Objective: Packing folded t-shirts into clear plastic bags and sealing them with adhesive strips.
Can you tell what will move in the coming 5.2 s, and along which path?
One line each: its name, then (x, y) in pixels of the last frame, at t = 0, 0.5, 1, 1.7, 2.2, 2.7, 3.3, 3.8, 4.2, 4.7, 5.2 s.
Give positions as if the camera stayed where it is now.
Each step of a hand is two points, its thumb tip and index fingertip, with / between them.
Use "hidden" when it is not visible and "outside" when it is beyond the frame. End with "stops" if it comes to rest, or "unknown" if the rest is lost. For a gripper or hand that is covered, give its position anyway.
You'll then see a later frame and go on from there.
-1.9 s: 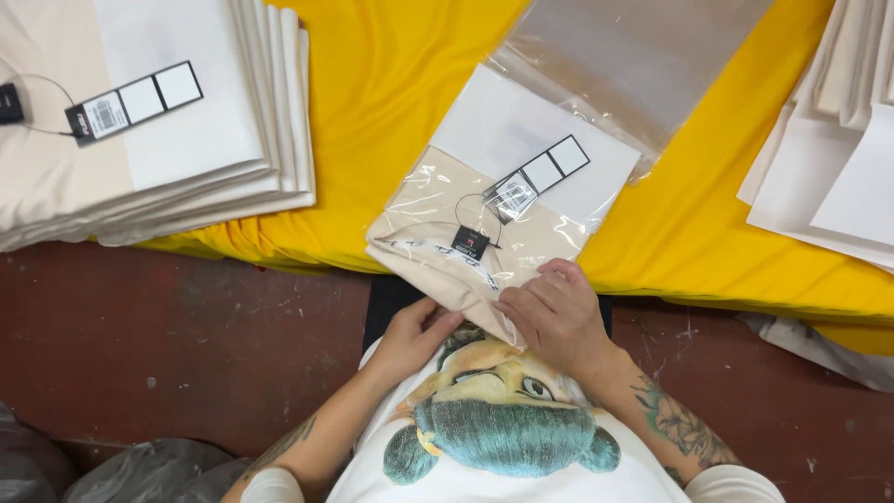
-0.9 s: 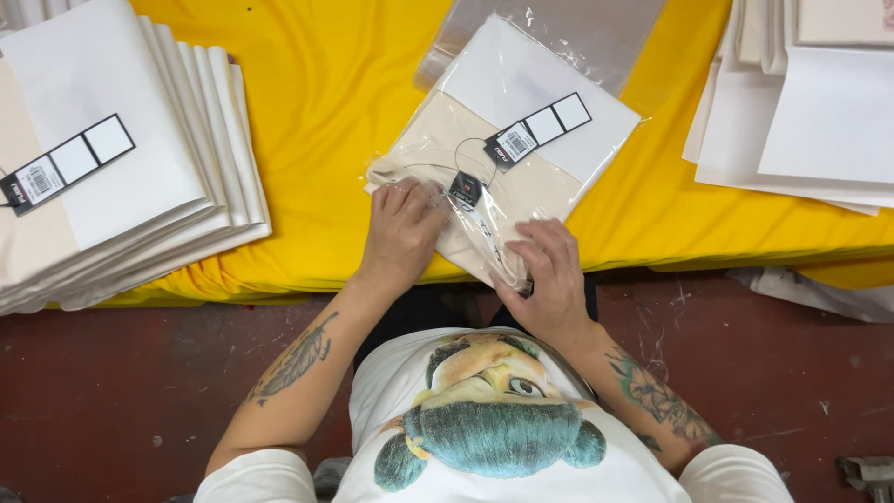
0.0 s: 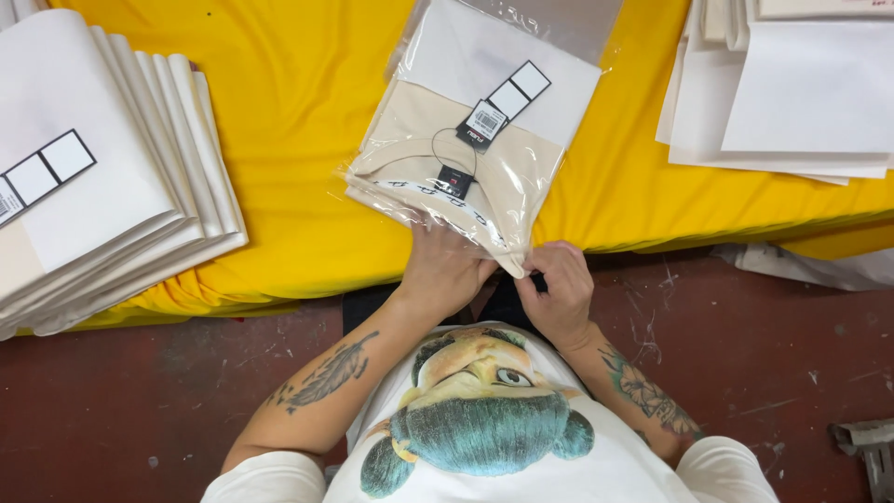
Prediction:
folded cream t-shirt with tags and white paper: (475, 133) (483, 121) (481, 113) (484, 118) (478, 127) (493, 143) (498, 139) (497, 140) (503, 135) (495, 141) (512, 148)
clear plastic bag: (475, 131) (484, 110) (483, 105) (485, 112) (478, 124) (490, 143) (498, 139) (494, 143) (499, 140) (495, 144) (502, 157)
left hand: (502, 246)/(494, 219) (447, 221)/(456, 212) (432, 191)/(430, 194) (379, 200)/(381, 202) (434, 281)/(434, 252) (448, 242)/(459, 245) (470, 269)/(483, 252) (480, 207)/(474, 197) (476, 208)/(476, 208) (435, 283)/(430, 288) (451, 249)/(459, 246)
right hand: (515, 260)/(521, 265) (529, 233)/(547, 216) (464, 200)/(468, 185) (458, 196)/(443, 189) (457, 240)/(454, 239) (441, 279)/(431, 275) (483, 275)/(484, 272) (468, 280)/(468, 277) (465, 279)/(466, 276) (460, 284)/(465, 281) (437, 314)/(433, 316)

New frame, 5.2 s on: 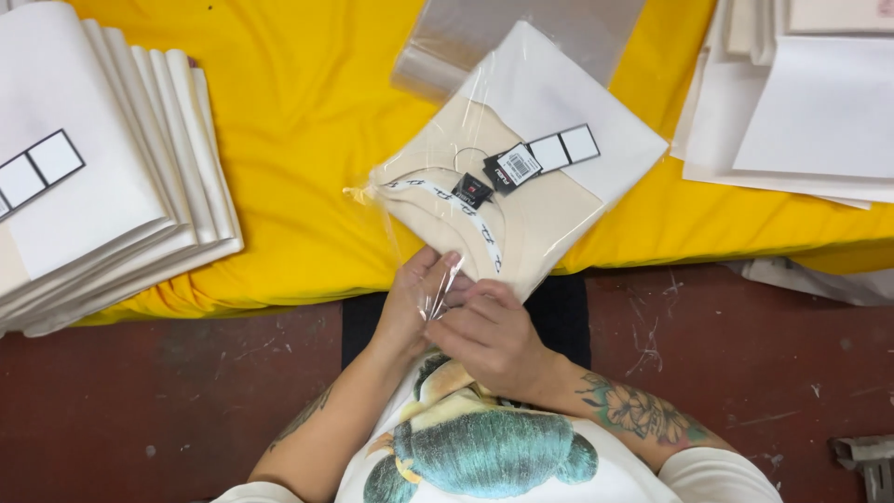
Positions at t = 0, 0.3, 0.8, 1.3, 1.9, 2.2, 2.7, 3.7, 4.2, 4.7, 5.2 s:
folded cream t-shirt with tags and white paper: (517, 161) (561, 148) (449, 94) (458, 120) (468, 99) (466, 102) (444, 62) (448, 78) stops
clear plastic bag: (506, 170) (529, 177) (432, 136) (442, 163) (463, 148) (462, 152) (443, 119) (445, 130) stops
left hand: (451, 259)/(459, 256) (501, 219)/(492, 190) (385, 158)/(408, 145) (470, 250)/(503, 227) (434, 238)/(423, 204) (422, 279)/(422, 260) (383, 248)/(377, 253) (413, 246)/(417, 244) (421, 242)/(418, 247) stops
right hand: (432, 337)/(428, 337) (421, 356)/(413, 355) (417, 390)/(424, 382) (582, 163)/(591, 136) (428, 147)/(432, 92) (429, 232)/(420, 181) (416, 186)/(402, 118) stops

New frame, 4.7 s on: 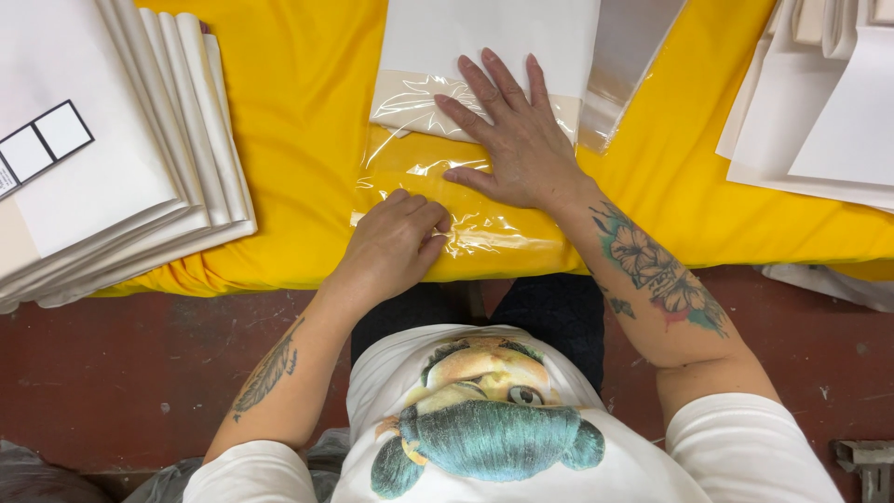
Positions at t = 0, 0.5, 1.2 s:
left hand: (441, 234)/(440, 231) (442, 236)/(443, 236) (435, 282)/(430, 296)

